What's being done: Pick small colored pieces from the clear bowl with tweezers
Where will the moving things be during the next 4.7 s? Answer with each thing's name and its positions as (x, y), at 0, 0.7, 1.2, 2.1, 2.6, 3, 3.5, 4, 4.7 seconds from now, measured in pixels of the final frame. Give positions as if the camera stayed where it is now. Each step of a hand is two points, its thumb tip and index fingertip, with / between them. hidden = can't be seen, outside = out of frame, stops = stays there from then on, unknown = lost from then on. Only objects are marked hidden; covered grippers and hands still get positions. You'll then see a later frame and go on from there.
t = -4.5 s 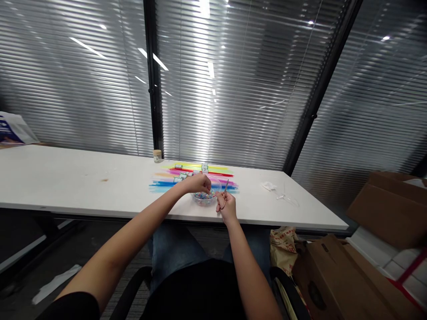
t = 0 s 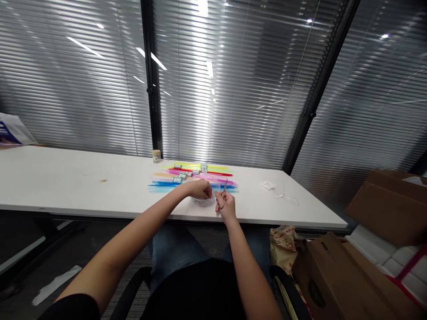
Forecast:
left hand: (205, 197)/(209, 200) (206, 194)/(210, 193) (208, 192)/(209, 193) (207, 190)/(211, 191) (206, 188)/(215, 186) (207, 192)/(213, 189) (207, 191)/(213, 188) (206, 189)/(214, 188) (203, 189)/(214, 187)

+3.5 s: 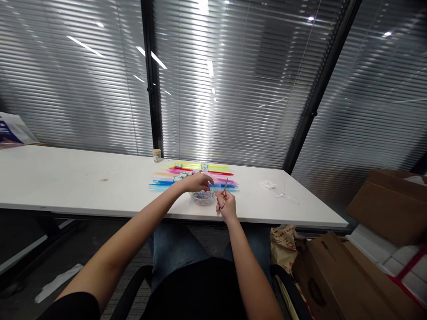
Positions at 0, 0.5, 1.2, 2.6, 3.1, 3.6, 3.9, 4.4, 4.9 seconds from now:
left hand: (207, 190)/(214, 187) (206, 188)/(214, 187) (203, 188)/(214, 186) (202, 198)/(202, 196) (201, 197)/(202, 195) (196, 198)/(204, 198) (197, 198)/(202, 200) (203, 195)/(203, 195) (201, 196)/(201, 197)

